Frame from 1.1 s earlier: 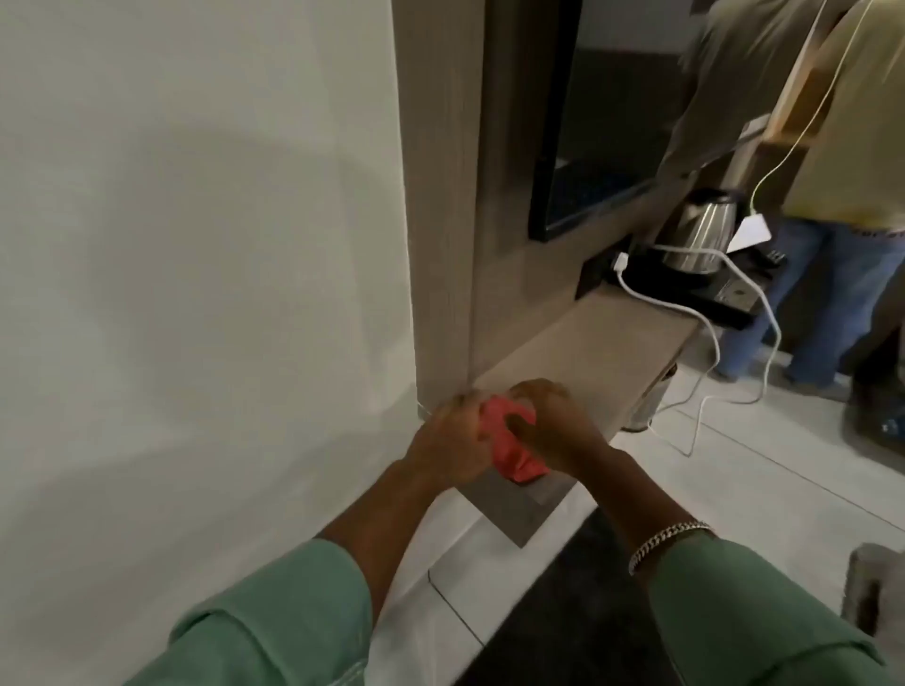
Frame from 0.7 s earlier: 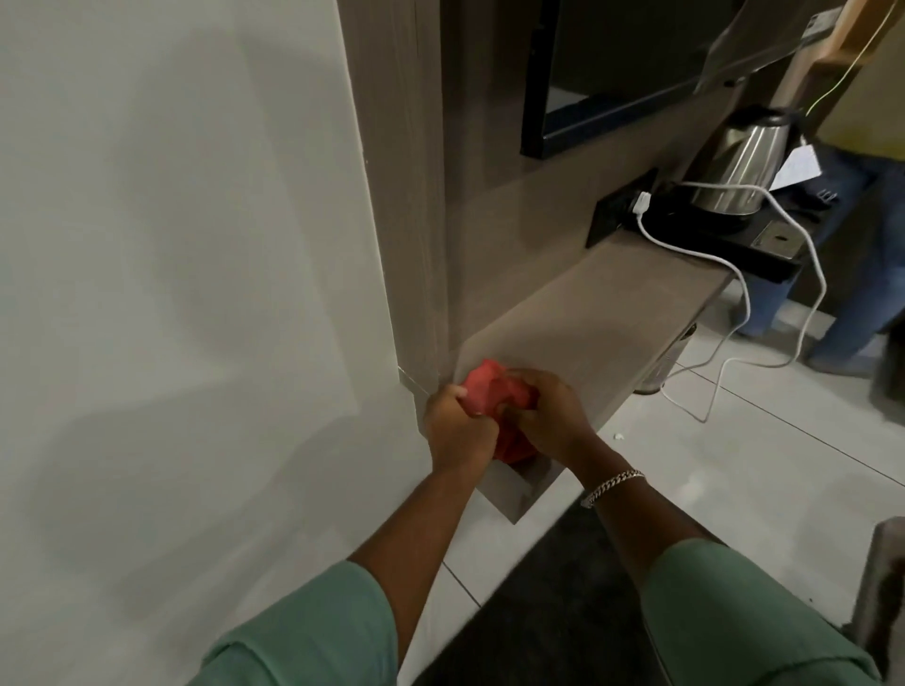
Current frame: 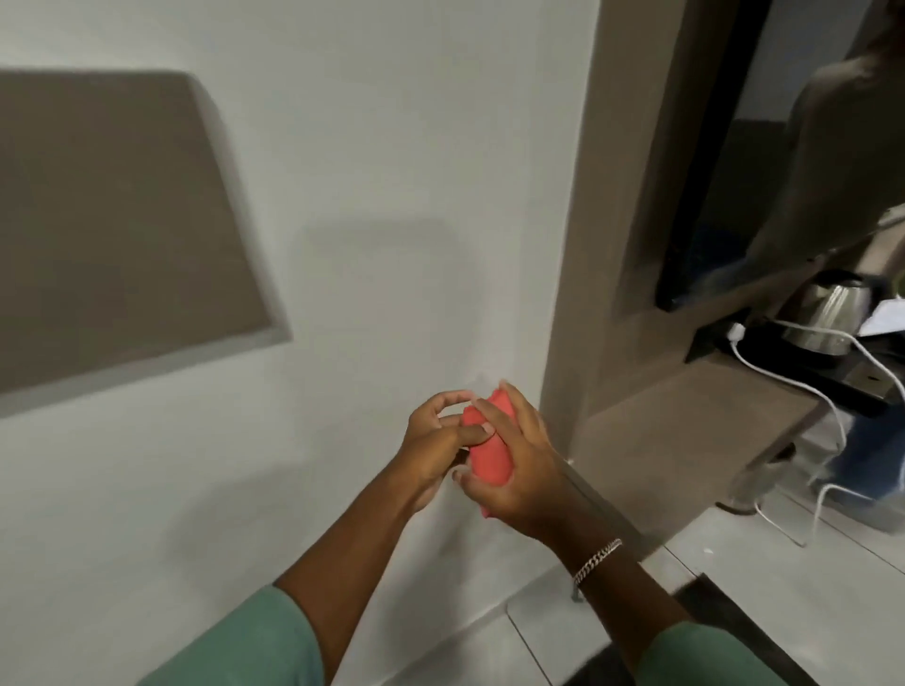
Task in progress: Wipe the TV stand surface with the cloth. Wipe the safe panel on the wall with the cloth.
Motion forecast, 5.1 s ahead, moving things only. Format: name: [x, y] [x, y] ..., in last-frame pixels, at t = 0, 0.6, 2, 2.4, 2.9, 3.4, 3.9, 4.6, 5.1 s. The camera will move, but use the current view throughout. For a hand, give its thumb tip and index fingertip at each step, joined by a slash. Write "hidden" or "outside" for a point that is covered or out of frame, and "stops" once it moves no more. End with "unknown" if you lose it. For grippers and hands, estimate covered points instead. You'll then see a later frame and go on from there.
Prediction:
red folded cloth: [489, 440] outside outside outside outside outside outside outside outside
left hand: [478, 425]/[467, 393] outside outside outside outside outside outside outside outside
right hand: [448, 466]/[463, 394] outside outside outside outside outside outside outside outside

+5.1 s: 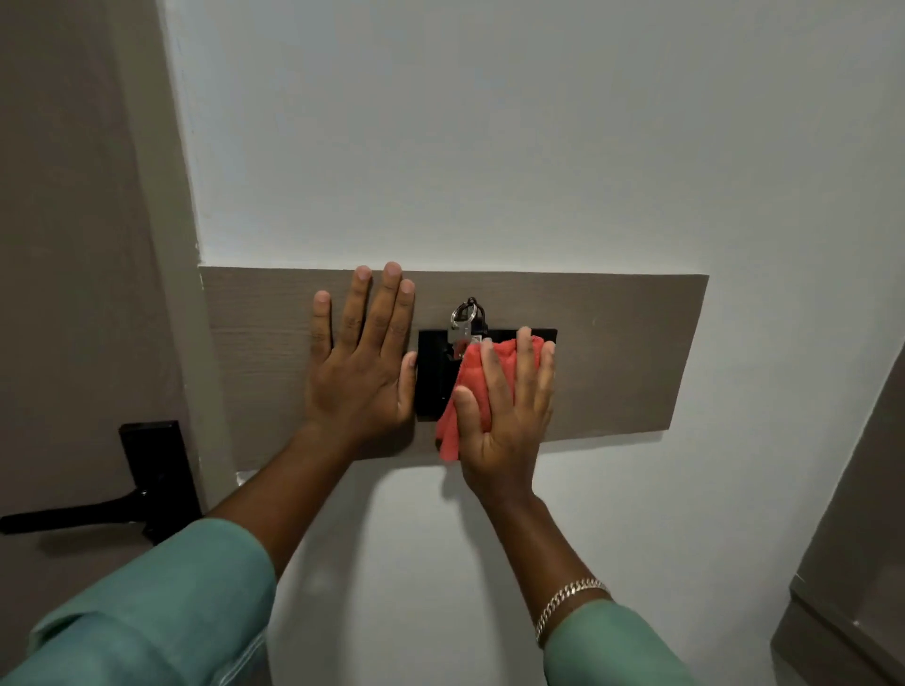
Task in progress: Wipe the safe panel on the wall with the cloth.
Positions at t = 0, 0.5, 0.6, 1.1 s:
red folded cloth: [489, 388] [509, 384] [524, 410] [804, 549]
left hand: [405, 350]/[396, 278] [498, 433]/[483, 396] [522, 434]/[515, 410] [798, 558]/[797, 560]
right hand: [467, 385]/[494, 339] [497, 359]/[493, 317] [532, 369]/[523, 326] [824, 552]/[811, 540]

